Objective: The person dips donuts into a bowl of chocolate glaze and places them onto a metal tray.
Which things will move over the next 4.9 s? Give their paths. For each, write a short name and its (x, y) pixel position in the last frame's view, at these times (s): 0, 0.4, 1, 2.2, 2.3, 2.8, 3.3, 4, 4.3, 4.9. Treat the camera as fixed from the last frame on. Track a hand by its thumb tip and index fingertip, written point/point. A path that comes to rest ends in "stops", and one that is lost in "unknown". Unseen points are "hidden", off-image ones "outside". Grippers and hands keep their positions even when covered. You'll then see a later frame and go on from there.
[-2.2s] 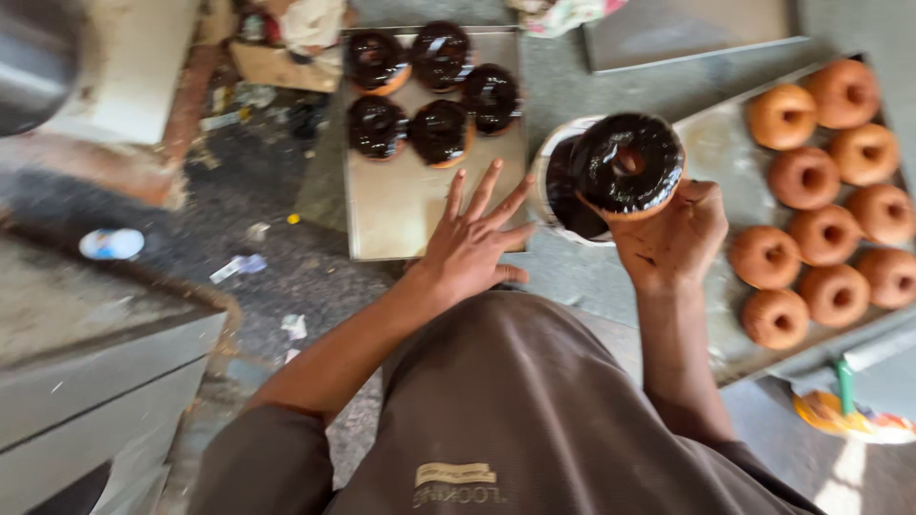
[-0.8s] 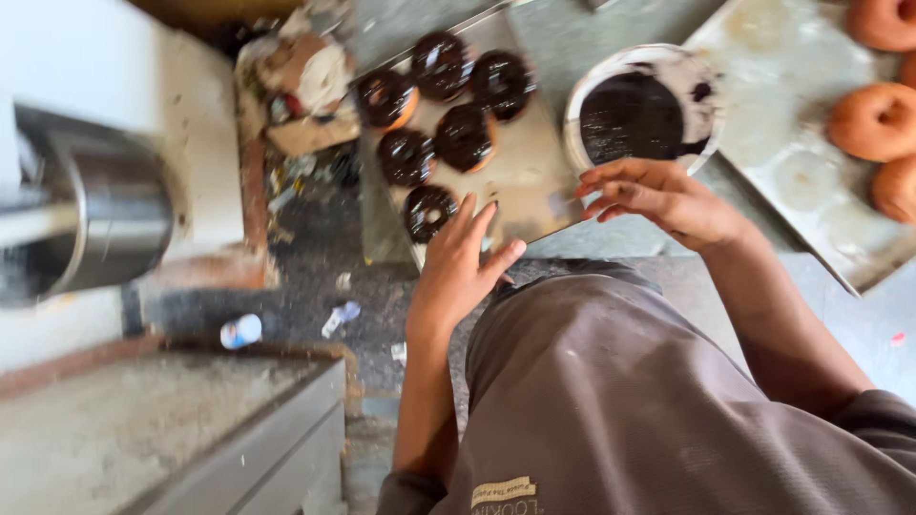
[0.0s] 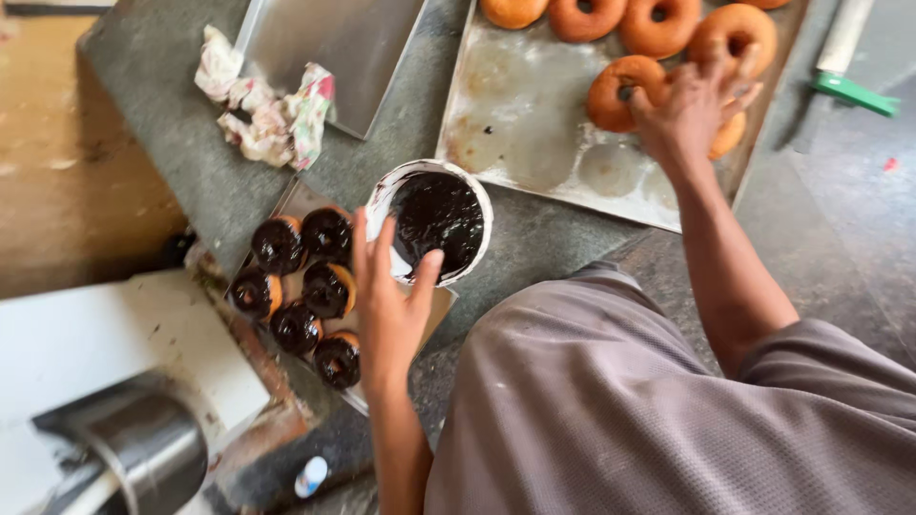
ring donut: (627, 93) (468, 149) (463, 236) (464, 226) (466, 228) (458, 220) (449, 205) (452, 188) (461, 159) (471, 172)
left hand: (439, 254)/(392, 215) (432, 237)/(428, 203) (418, 265)/(454, 224) (377, 303)/(367, 272) (374, 305)/(361, 275) (399, 298)/(361, 266) (485, 259)/(405, 199) (468, 270)/(415, 231) (476, 289)/(437, 242) (445, 306)/(437, 264)
right hand: (641, 95)/(674, 81) (481, 177)/(495, 139) (471, 303)/(419, 231) (470, 255)/(428, 219) (470, 250)/(434, 213) (478, 239)/(424, 184) (457, 217)/(422, 171) (471, 189)/(432, 159) (495, 131)/(440, 158) (510, 150)/(430, 147)

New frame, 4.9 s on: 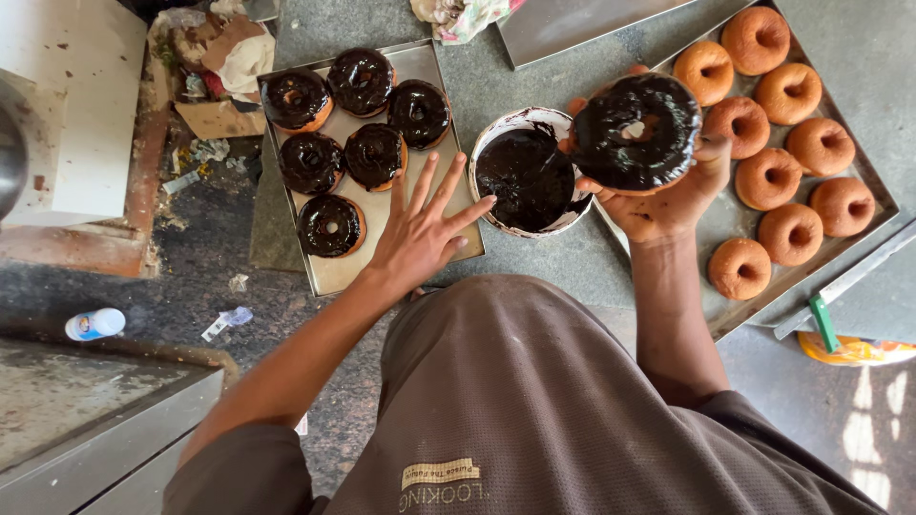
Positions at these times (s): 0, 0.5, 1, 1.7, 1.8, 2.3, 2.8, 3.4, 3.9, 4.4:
ring donut: (635, 133) (590, 137) (582, 137) (600, 132) (606, 132) (647, 138) (647, 141) (620, 149) (573, 143) (542, 155)
left hand: (465, 241)/(495, 199) (529, 234)/(516, 166) (563, 219)/(534, 130) (568, 244)/(545, 142) (569, 246)/(549, 147) (551, 239)/(521, 125) (577, 258)/(593, 166) (516, 222)/(485, 161) (444, 199)/(405, 161) (438, 198)/(398, 162)
right hand: (705, 133)/(634, 80) (626, 122)/(586, 117) (640, 112)/(572, 112) (660, 115)/(595, 106) (671, 112)/(601, 103) (720, 126)/(641, 84) (722, 124)/(638, 96) (682, 152)/(617, 96) (624, 133)/(556, 107) (595, 139)/(529, 125)

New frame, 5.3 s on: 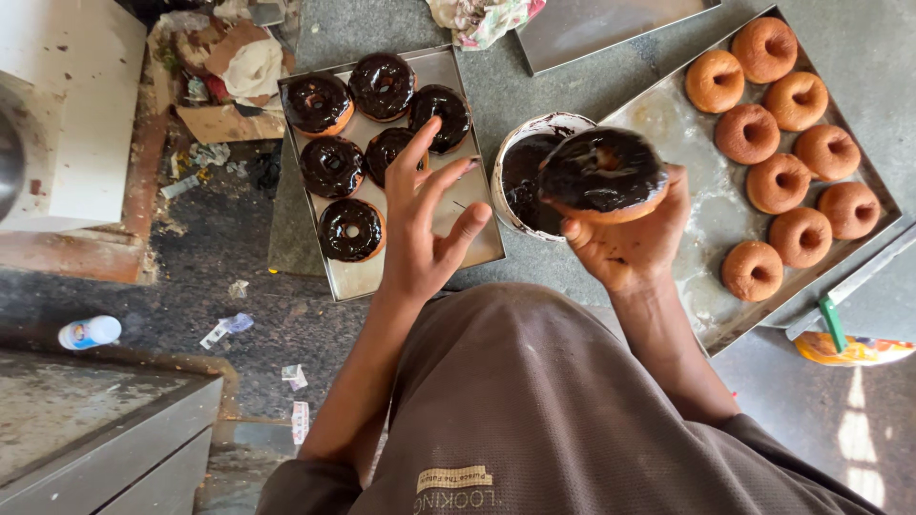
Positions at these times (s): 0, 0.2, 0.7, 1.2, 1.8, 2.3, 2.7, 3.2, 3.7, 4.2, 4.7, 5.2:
ring donut: (604, 173) (571, 201) (563, 244) (562, 239) (559, 238) (566, 234) (564, 231) (566, 222) (559, 227) (576, 231) (535, 214) (492, 182)
left hand: (490, 211)/(472, 160) (502, 242)/(520, 176) (531, 293)/(548, 229) (533, 295)/(531, 229) (519, 277)/(537, 210) (525, 291)/(542, 230) (522, 273)/(532, 213) (526, 292)/(535, 213) (531, 298)/(541, 202) (504, 272)/(543, 188) (440, 249)/(466, 171) (490, 249)/(409, 175)
right hand: (663, 160)/(589, 135) (637, 167)/(544, 166) (597, 176)/(539, 194) (591, 179)/(542, 193) (590, 183)/(540, 194) (594, 186)/(547, 185) (597, 184)/(549, 187) (601, 162)/(540, 185) (598, 164)/(529, 183) (608, 171)/(543, 180) (574, 176)/(524, 187) (541, 186)/(514, 152)

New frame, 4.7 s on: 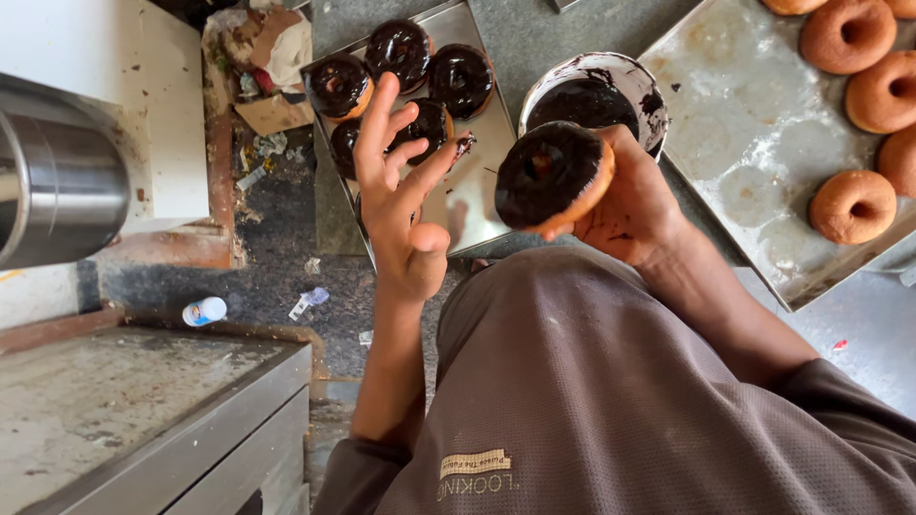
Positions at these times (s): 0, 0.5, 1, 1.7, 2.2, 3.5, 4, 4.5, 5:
ring donut: (554, 177) (494, 150) (459, 160) (453, 154) (430, 158) (546, 191) (492, 167) (495, 174) (508, 174)
left hand: (426, 239)/(461, 144) (495, 227)/(415, 152) (420, 235)/(403, 95) (442, 216)/(341, 76) (328, 150)/(391, 107) (467, 180)/(433, 42) (386, 125)/(413, 53) (391, 140)/(420, 62) (417, 155)/(419, 51)
right hand: (596, 128)/(539, 148) (554, 146)/(520, 111) (526, 204)/(514, 141) (550, 164)/(539, 146) (549, 189)/(527, 157) (545, 200)/(494, 193) (562, 194)/(506, 189) (549, 204)/(493, 185) (552, 204)/(498, 182)

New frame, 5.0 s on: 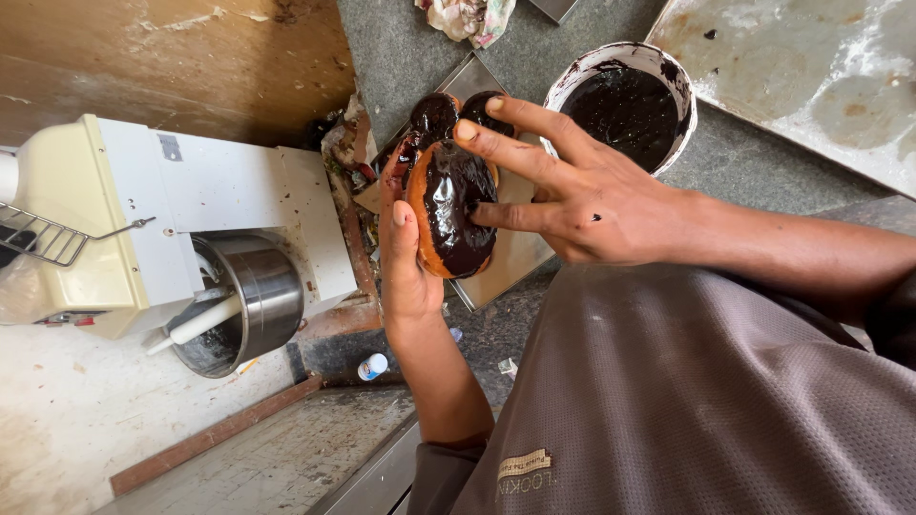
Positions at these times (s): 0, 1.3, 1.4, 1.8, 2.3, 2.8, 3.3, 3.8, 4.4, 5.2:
ring donut: (454, 207) (337, 216) (360, 218) (481, 248) (463, 249) (486, 214) (469, 200) (458, 200) stops
plain golden donut: outside outside outside outside outside outside outside outside (898, 92) (667, 128)
left hand: (400, 213)/(407, 140) (339, 203)/(397, 147) (370, 212)/(420, 165) (470, 251)/(499, 234) (462, 265)/(491, 251) (476, 230)/(509, 228) (464, 220)/(494, 207) (418, 222)/(445, 208) (494, 155)/(495, 137) (611, 137)/(627, 119)
right hand: (543, 218)/(483, 214) (599, 160)/(552, 147) (601, 163)/(557, 144) (601, 142)/(577, 114) (598, 138)/(579, 116) (597, 130)/(581, 109) (618, 126)/(601, 100) (782, 56)/(776, 5) (839, 141)/(887, 80) (751, 88)/(748, 85)

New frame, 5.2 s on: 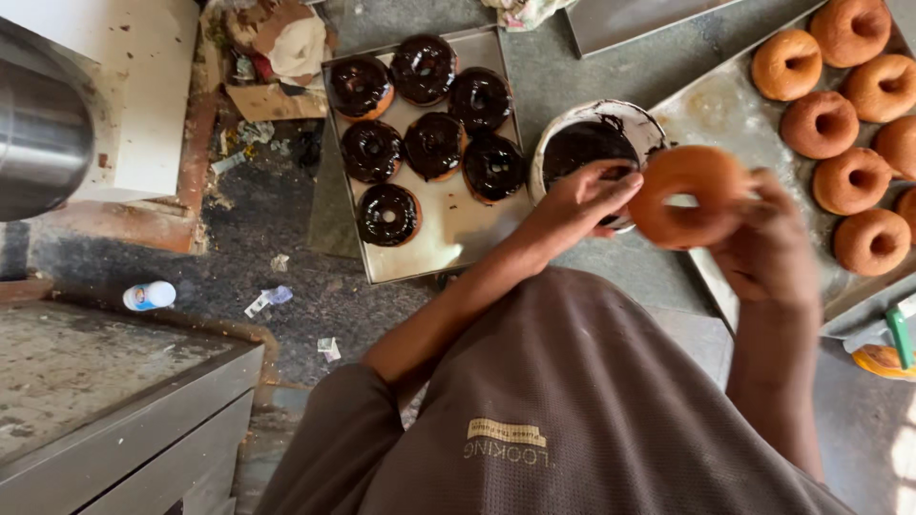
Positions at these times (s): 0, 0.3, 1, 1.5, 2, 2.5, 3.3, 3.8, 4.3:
plain golden donut: (688, 197) (594, 168) (639, 176) (632, 180) (636, 178) (650, 165) (666, 153) (638, 158) (588, 160)
left hand: (633, 179)/(629, 167) (576, 160)/(563, 153) (436, 172)/(450, 175) (421, 146)/(421, 152) (435, 155)/(448, 164) (442, 158)/(454, 166) (441, 170)/(444, 167) (448, 161)/(431, 146) (444, 164)/(433, 154)
right hand: (741, 196)/(736, 192) (617, 197)/(635, 144) (621, 211)/(678, 137) (612, 215)/(668, 138) (613, 214)/(673, 138) (632, 200)/(688, 131) (693, 183)/(680, 107) (664, 195)/(661, 111) (588, 193)/(577, 132)

